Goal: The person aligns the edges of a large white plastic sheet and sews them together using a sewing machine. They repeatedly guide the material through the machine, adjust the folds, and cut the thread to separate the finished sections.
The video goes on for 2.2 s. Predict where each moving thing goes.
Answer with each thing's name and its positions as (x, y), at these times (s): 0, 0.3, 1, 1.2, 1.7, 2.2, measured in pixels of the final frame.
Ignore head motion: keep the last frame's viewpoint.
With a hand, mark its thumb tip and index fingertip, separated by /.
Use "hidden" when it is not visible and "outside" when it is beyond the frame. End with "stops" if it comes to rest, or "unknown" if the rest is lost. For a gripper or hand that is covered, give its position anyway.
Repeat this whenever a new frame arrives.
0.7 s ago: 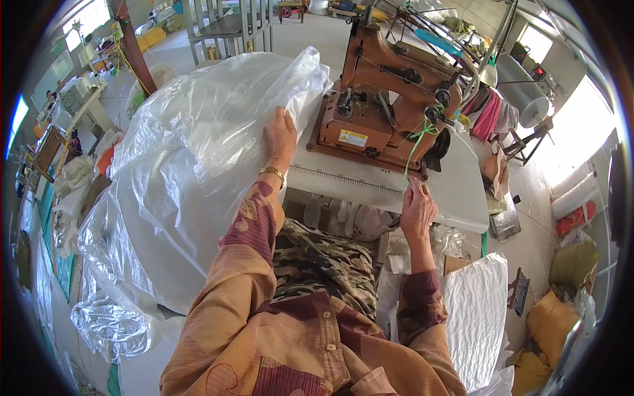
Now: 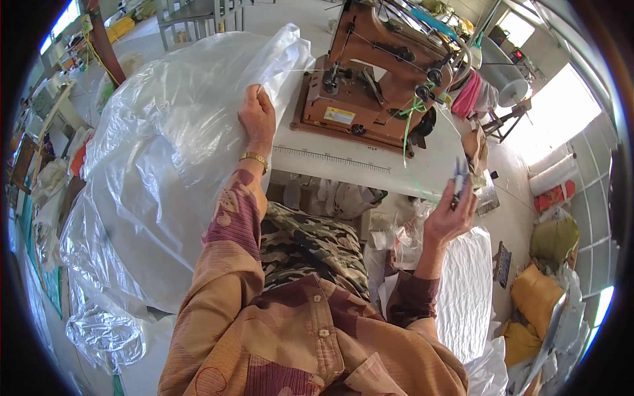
large translucent white plastic sheet: (170, 158) (165, 165) (161, 168) (160, 169) (158, 193) (165, 216)
small thread snips: (460, 182) (426, 156) (306, 77) (323, 121) (374, 145) (377, 143)
left hand: (263, 90)/(261, 86) (264, 90)/(263, 88) (268, 90)/(268, 88) (268, 90)/(267, 89) (298, 109)/(292, 99) (224, 279)/(196, 260)
right hand: (451, 182)/(469, 174) (413, 153)/(430, 132) (307, 85)/(315, 81) (326, 127)/(331, 119) (367, 147)/(374, 137) (368, 142)/(375, 133)

